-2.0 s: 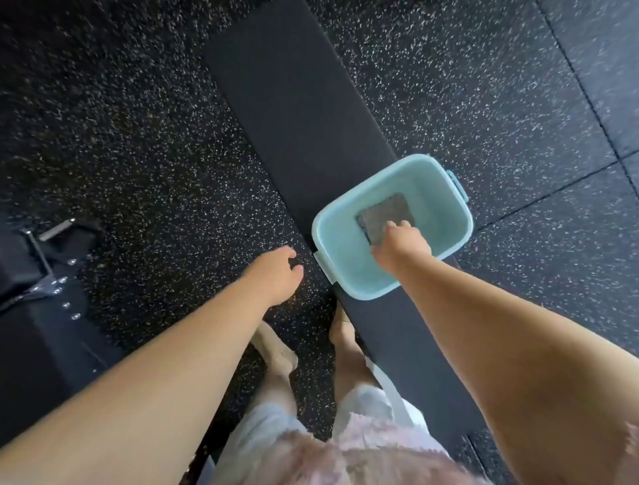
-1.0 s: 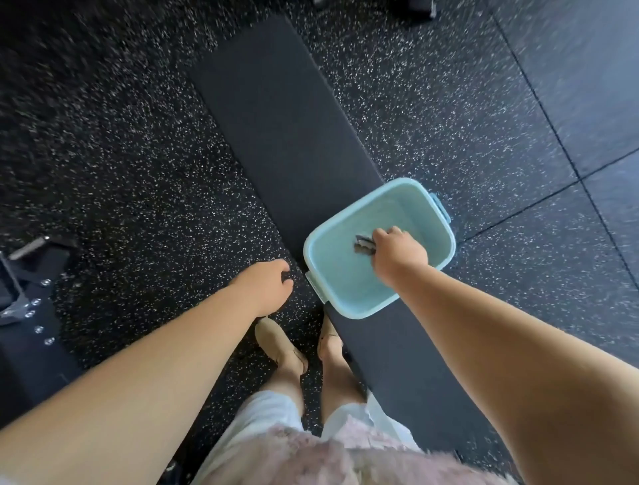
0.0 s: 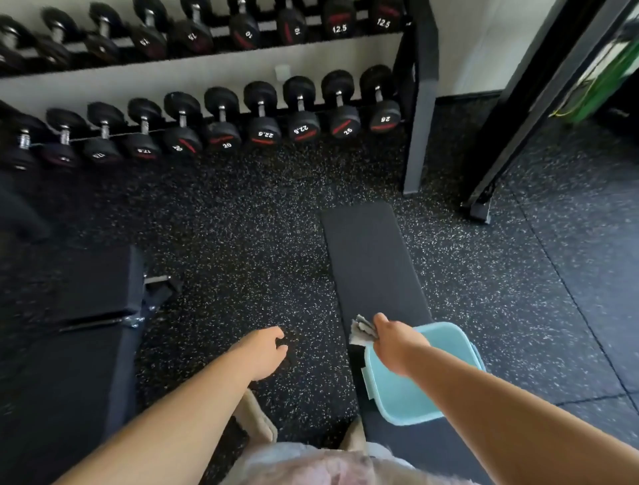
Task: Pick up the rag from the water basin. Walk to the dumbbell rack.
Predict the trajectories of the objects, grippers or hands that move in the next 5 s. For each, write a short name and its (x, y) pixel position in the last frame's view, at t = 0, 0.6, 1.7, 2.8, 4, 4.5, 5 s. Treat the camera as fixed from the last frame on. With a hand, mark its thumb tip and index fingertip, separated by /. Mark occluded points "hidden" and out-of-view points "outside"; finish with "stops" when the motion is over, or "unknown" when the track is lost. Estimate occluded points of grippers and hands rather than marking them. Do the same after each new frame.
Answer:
gray cleaning rag: (363, 331) (251, 295) (171, 188) (116, 95) (46, 72) outside outside
left hand: (284, 343)/(281, 334) (177, 322)/(181, 314) (115, 213)/(119, 216) (66, 117)/(69, 123) outside/(4, 97) outside outside
right hand: (382, 338)/(383, 333) (263, 295)/(261, 294) (171, 181)/(181, 184) (114, 89)/(122, 88) (44, 66)/(52, 66) outside outside

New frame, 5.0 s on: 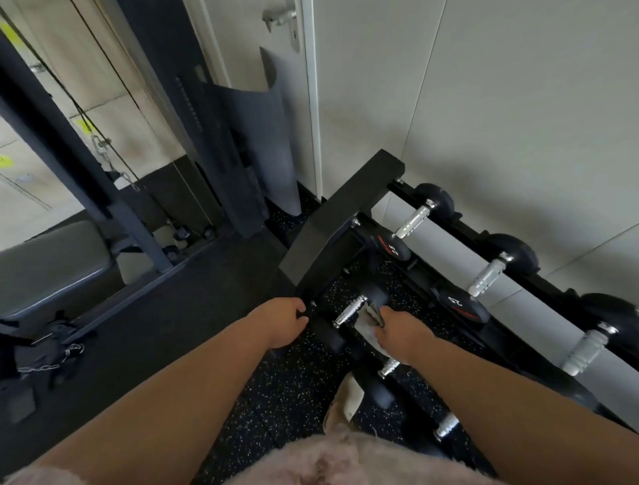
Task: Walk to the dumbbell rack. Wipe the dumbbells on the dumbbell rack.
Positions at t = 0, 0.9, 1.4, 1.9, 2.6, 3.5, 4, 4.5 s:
gray cleaning rag: (369, 325) (403, 268) (393, 274) (424, 241) (402, 237) (412, 234) (414, 240) (404, 241)
left hand: (305, 315)/(302, 307) (348, 233)/(347, 230) (353, 211)/(353, 203) (367, 213)/(375, 194) (375, 214)/(381, 202) (377, 212)/(374, 208) (428, 228)/(424, 232) (421, 224)/(420, 227)
right hand: (379, 324)/(385, 322) (404, 265)/(412, 274) (400, 270)/(399, 280) (423, 239)/(416, 253) (404, 235)/(407, 240) (419, 235)/(406, 240) (414, 241)/(406, 242) (385, 237)/(416, 245)

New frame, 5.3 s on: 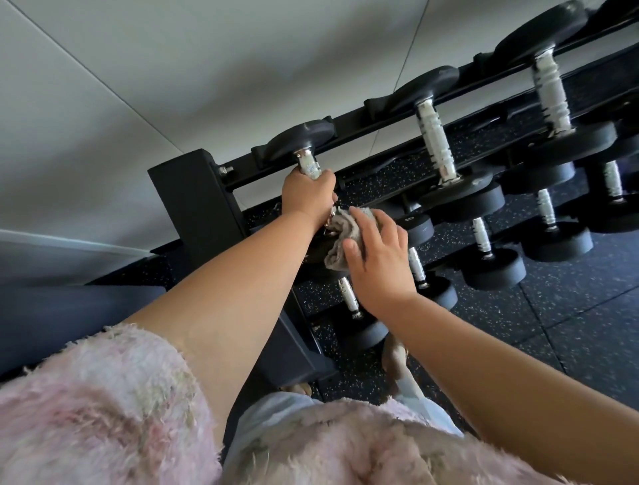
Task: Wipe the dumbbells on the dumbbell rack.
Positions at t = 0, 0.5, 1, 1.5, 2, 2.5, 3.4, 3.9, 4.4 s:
gray cleaning rag: (343, 235) (344, 231) (351, 229) (347, 238) (353, 228) (352, 230) (347, 227) (379, 213) (321, 102)
left hand: (324, 176)/(328, 184) (342, 171)/(307, 196) (307, 229)/(340, 185) (323, 225)/(331, 200) (319, 230)/(332, 200) (322, 231)/(336, 197) (316, 237)/(332, 199) (330, 227)/(338, 193) (328, 197)/(294, 188)
right hand: (349, 237)/(354, 209) (330, 242)/(379, 231) (349, 226)/(383, 207) (338, 241)/(370, 237) (365, 225)/(384, 226) (370, 224)/(370, 228) (362, 225)/(365, 219) (410, 186)/(395, 195) (330, 72)/(314, 84)

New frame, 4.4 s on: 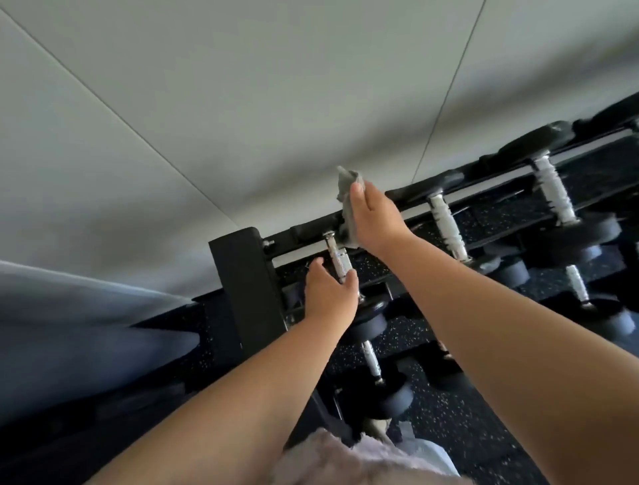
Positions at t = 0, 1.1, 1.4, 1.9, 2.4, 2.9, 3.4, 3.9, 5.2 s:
gray cleaning rag: (348, 200) (347, 227) (330, 229) (329, 237) (337, 226) (332, 229) (334, 229) (386, 225) (441, 179)
left hand: (352, 271)/(323, 261) (349, 258)/(338, 267) (348, 256)/(337, 267) (348, 256)/(339, 266) (349, 256)/(337, 265) (349, 256)/(338, 266) (349, 257)/(339, 267) (349, 256)/(340, 266) (451, 220)/(437, 227)
right hand: (355, 182)/(344, 185) (330, 197)/(340, 220) (293, 199)/(295, 212) (307, 217)/(296, 225) (328, 221)/(328, 218) (319, 224)/(327, 225) (313, 232)/(321, 231) (374, 208)/(387, 219) (448, 182)/(428, 176)

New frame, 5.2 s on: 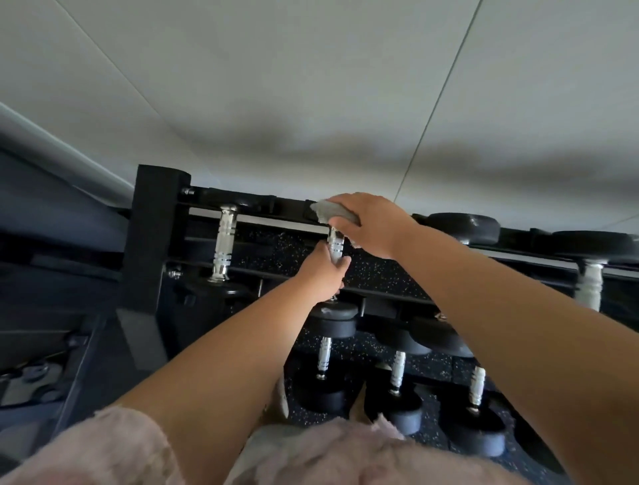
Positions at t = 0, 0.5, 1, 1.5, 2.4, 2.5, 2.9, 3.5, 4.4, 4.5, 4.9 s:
gray cleaning rag: (333, 212) (316, 205) (330, 212) (313, 203) (355, 224) (353, 224) (370, 256) (333, 285) (334, 297) (348, 297) (345, 319)
left hand: (347, 257)/(336, 256) (346, 257)/(335, 255) (349, 258)/(337, 256) (350, 261)/(338, 257) (347, 259)/(338, 253) (347, 258)/(338, 252) (350, 258)/(335, 254) (356, 238)/(349, 245) (307, 282)/(352, 265) (309, 286)/(352, 263) (303, 291)/(347, 265)
right hand: (332, 218)/(328, 203) (317, 199)/(314, 203) (322, 190)/(328, 213) (320, 202)/(333, 217) (345, 197)/(341, 202) (350, 198)/(355, 213) (402, 230)/(379, 249) (331, 290)/(335, 280) (324, 300)/(353, 291) (337, 302)/(361, 297) (330, 310)/(334, 320)

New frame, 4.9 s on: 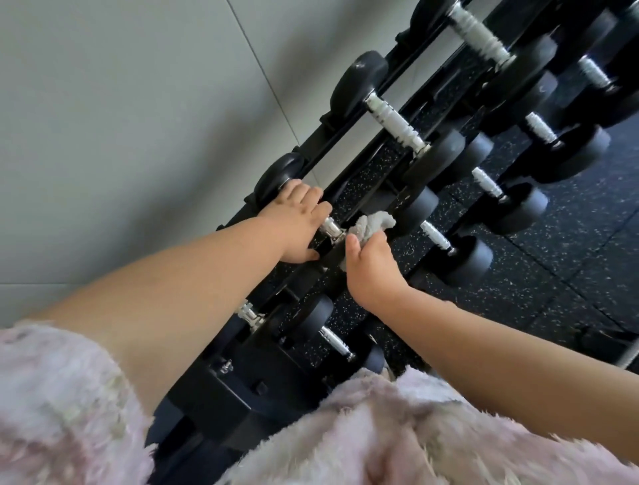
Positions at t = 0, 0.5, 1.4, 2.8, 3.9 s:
gray cleaning rag: (367, 230) (344, 251) (326, 265) (347, 287) (444, 174)
left hand: (320, 255)/(323, 203) (321, 255)/(324, 203) (304, 244)/(322, 205) (321, 257)/(324, 205) (341, 196)/(353, 194)
right hand: (351, 236)/(362, 242) (342, 249)/(348, 253) (334, 239)/(339, 258) (360, 234)/(352, 262) (462, 145)/(455, 161)

